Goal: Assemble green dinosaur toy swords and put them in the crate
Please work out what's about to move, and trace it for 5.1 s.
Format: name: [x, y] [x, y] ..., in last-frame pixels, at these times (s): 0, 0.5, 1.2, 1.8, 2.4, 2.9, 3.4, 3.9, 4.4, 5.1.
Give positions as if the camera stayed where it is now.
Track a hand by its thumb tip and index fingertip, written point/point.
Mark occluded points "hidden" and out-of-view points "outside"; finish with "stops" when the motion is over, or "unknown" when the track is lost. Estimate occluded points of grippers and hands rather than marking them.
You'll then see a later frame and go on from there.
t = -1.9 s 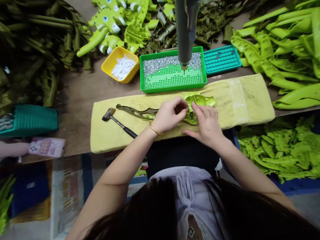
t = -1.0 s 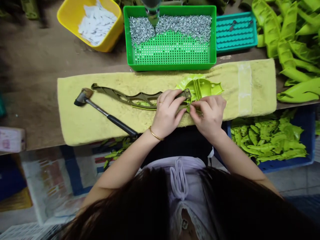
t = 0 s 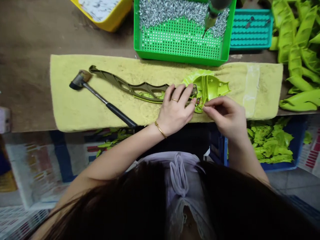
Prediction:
long olive openwork blade: [142, 90] [143, 90] [144, 90] [140, 86] [133, 87] stops
hollow green dinosaur shell half: [207, 88] [208, 87] [209, 87] [205, 82] [195, 86] stops
left hand: [195, 109]/[196, 104] [199, 101]/[196, 104] [203, 99]/[196, 102] [197, 97]/[191, 100] [181, 103]/[182, 93] [178, 103]/[179, 96] [180, 106]/[183, 95] [177, 104]/[179, 96] [176, 104]/[179, 94] [155, 98]/[149, 93]
right hand: [204, 108]/[204, 106] [204, 111]/[202, 108] [202, 109]/[201, 108] [197, 104]/[197, 107] outside outside outside outside unknown

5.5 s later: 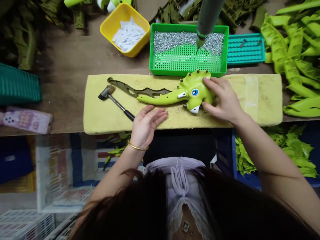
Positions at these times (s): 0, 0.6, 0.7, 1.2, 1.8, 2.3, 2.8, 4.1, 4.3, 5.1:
long olive openwork blade: [146, 92] [142, 88] [136, 81] [122, 88] [136, 90] [145, 92] [149, 89] [143, 85] [141, 86] [133, 79]
green dinosaur head shell with blue eye: [194, 92] [196, 92] [199, 90] [200, 89] [243, 79] [196, 100] [200, 99] [205, 89] stops
left hand: [160, 110]/[155, 107] [155, 88]/[151, 93] [152, 85]/[149, 90] [167, 98]/[178, 88] [170, 97]/[175, 85] [145, 101]/[155, 98] [202, 101]/[202, 78] [209, 101]/[208, 79] [209, 102]/[208, 79] [202, 95]/[203, 77]
right hand: [204, 104]/[202, 79] [208, 98]/[208, 81] [223, 84]/[215, 87] [225, 80]/[216, 87] [178, 91]/[173, 81] outside outside [226, 88]/[219, 82] [231, 85]/[221, 83] [238, 69]/[211, 78]

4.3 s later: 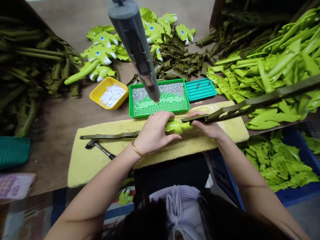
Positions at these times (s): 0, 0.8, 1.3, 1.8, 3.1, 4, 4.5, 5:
long olive openwork blade: [122, 136] [115, 131] [107, 129] [103, 134] [93, 133] [113, 140] [123, 129] [127, 130]
green dinosaur head shell with blue eye: [175, 126] [174, 125] [166, 121] [167, 119] [161, 124] [168, 134] [163, 123] [162, 122]
long olive openwork blade: [245, 105] [234, 85] [230, 83] [221, 76] [228, 80] [240, 112] [218, 100] [218, 101]
short olive handle cover: hidden hidden hidden [225, 60] [187, 113] [193, 131] [190, 120] [193, 117]
left hand: [181, 137]/[174, 120] [172, 133]/[171, 118] [168, 126]/[170, 116] [169, 122]/[169, 112] [175, 125]/[175, 114] [183, 146]/[172, 131] [194, 128]/[189, 121] [200, 123]/[192, 117]
right hand: [191, 122]/[187, 119] [189, 114]/[177, 118] [194, 77]/[189, 76] [227, 62]/[224, 57] [181, 118]/[209, 94] [176, 138]/[177, 131] [234, 112]/[229, 108] [260, 75]/[264, 76]

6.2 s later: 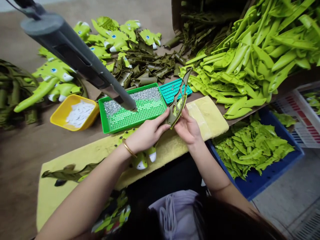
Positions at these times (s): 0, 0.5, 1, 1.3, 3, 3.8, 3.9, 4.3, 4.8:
long olive openwork blade: [85, 172] [86, 167] [95, 168] [98, 165] [79, 169] [79, 166] [78, 167] [79, 164] [76, 163]
green dinosaur head shell with blue eye: [138, 150] [131, 144] [135, 145] [138, 146] [132, 156] [126, 155] [126, 155] [126, 152] [122, 160]
long olive openwork blade: [178, 101] [182, 96] [185, 94] [193, 96] [179, 112] [183, 112] [181, 112] [183, 110] [189, 113]
curved lime green blade cover: [179, 110] [180, 108] [183, 109] [188, 110] hidden hidden hidden hidden hidden
curved lime green blade cover: hidden hidden hidden hidden [181, 121] [169, 134] [169, 132] [177, 125] [188, 123]
left hand: [170, 125]/[171, 109] [169, 131]/[166, 110] [172, 133]/[168, 114] [175, 136]/[171, 117] [173, 132]/[168, 134] [173, 140]/[166, 141] [171, 141]/[166, 140] [174, 141]/[168, 136] [193, 131]/[179, 127]
right hand: [181, 108]/[179, 102] [172, 119]/[176, 112] [176, 122]/[176, 113] [183, 125]/[182, 117] [185, 112]/[188, 113] [171, 140]/[165, 131] [172, 136]/[170, 127] [174, 131]/[174, 134] [185, 123]/[188, 129]

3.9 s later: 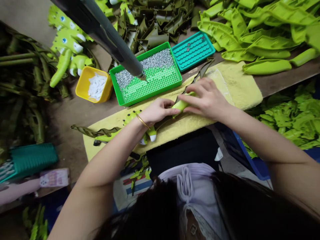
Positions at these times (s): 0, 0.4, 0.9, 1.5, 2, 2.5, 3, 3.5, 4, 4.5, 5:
long olive openwork blade: [103, 132] [103, 130] [99, 128] [95, 128] [97, 129] [100, 123] [85, 119] stops
green dinosaur head shell with blue eye: [139, 124] [138, 122] [134, 127] [148, 129] [149, 129] [135, 122] [128, 116] stops
long olive openwork blade: [198, 77] [199, 73] [205, 77] [200, 58] [202, 64] [186, 97] [180, 89] stops
short olive handle cover: [162, 122] [163, 121] [163, 119] [164, 117] [167, 118] [170, 114] [162, 107] stops
curved lime green blade cover: [182, 103] [191, 94] [205, 90] [191, 88] [192, 89] [183, 107] [176, 98] stops
gray electric screwdriver: [102, 32] [102, 32] [102, 32] [102, 32] [102, 32] [67, 7] outside outside [191, 29] [182, 33] [177, 2]
left hand: [184, 112]/[178, 113] [187, 112]/[180, 107] [212, 98]/[194, 97] [186, 105]/[174, 108] [189, 106]/[177, 109] [171, 120]/[166, 111] [160, 111]/[160, 102] stops
right hand: [185, 107]/[183, 97] [188, 100]/[188, 105] [202, 87]/[205, 99] [169, 111]/[174, 117] [177, 107]/[183, 119] [99, 38]/outside [131, 17]/[140, 4] [155, 31]/[157, 18] [188, 35]/[195, 12] [172, 56]/[178, 39] [158, 28]/[163, 17]

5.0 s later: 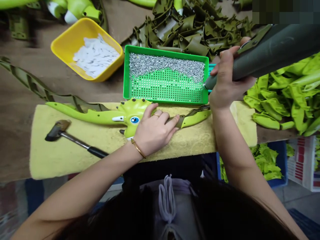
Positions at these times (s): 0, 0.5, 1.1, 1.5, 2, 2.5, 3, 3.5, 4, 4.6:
long olive openwork blade: [58, 97] [58, 97] [58, 97] [58, 97] [58, 97] [58, 97] [58, 97] [67, 98] [63, 100] [74, 98]
green dinosaur head shell with blue eye: [135, 119] [135, 119] [135, 119] [135, 119] [135, 119] [135, 119] [135, 119] [146, 118] [147, 120] [153, 119]
long olive openwork blade: [198, 110] [198, 110] [198, 110] [198, 110] [198, 110] [198, 110] [198, 110] [201, 108] [211, 106] [225, 102]
short olive handle cover: [179, 122] [179, 122] [179, 122] [179, 122] [179, 122] [179, 122] [179, 122] [177, 121] [171, 125] [184, 122]
gray electric screwdriver: [267, 52] [316, 67] [263, 136] [267, 52] [286, 80] [253, 99] [264, 43] hidden hidden [254, 36]
left hand: [177, 127]/[178, 118] [177, 127]/[176, 118] [177, 128]/[174, 119] [177, 127]/[174, 117] [177, 128]/[175, 117] [177, 127]/[174, 117] [124, 135]/[112, 130] [143, 134]/[130, 131] [144, 138]/[132, 133] [150, 136]/[139, 131]
right hand: [226, 54]/[226, 43] [272, 60]/[283, 46] [201, 122]/[218, 99] [233, 48]/[244, 34] [253, 69]/[279, 45] [197, 102]/[213, 78] [228, 48]/[240, 36] [260, 72]/[279, 45] [172, 145]/[187, 120] [210, 46]/[216, 37]

